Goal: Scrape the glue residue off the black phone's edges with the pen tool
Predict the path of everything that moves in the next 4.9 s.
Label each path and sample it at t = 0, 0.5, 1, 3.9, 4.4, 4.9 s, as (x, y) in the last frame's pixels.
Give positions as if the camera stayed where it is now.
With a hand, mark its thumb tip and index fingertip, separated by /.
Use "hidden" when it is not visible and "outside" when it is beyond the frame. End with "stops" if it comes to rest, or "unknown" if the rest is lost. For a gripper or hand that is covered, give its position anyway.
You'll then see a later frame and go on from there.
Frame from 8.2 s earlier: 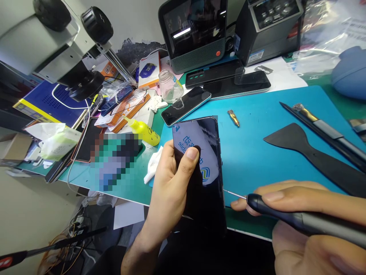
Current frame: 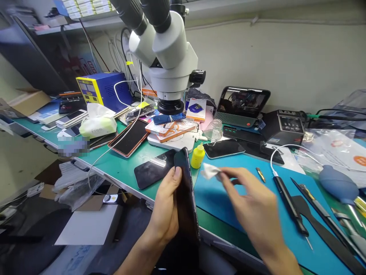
black phone with glue residue: (186, 195) (204, 199) (205, 196) (202, 191) (205, 201) (262, 237)
white wiping cloth: (211, 172) (207, 185) (211, 200) hidden (268, 209) (269, 200)
left hand: (188, 165)/(187, 173) (197, 166)/(198, 161) (204, 167)/(203, 172) (200, 165)/(199, 179) (211, 172)/(208, 174) (301, 220)/(278, 211)
right hand: (220, 176)/(219, 174) (217, 189)/(212, 187) (218, 205)/(219, 213) unknown

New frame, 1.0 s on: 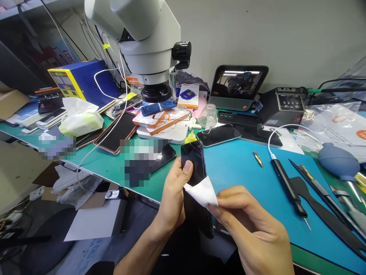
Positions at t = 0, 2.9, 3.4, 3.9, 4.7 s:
black phone with glue residue: (197, 187) (193, 183) (197, 193) (259, 225) (262, 205)
white wiping cloth: (202, 192) hidden (266, 194) (266, 185) (266, 185)
left hand: (194, 156)/(195, 162) (191, 154)/(191, 169) (202, 161)/(200, 163) (303, 205)/(276, 195) (249, 211)/(248, 184)

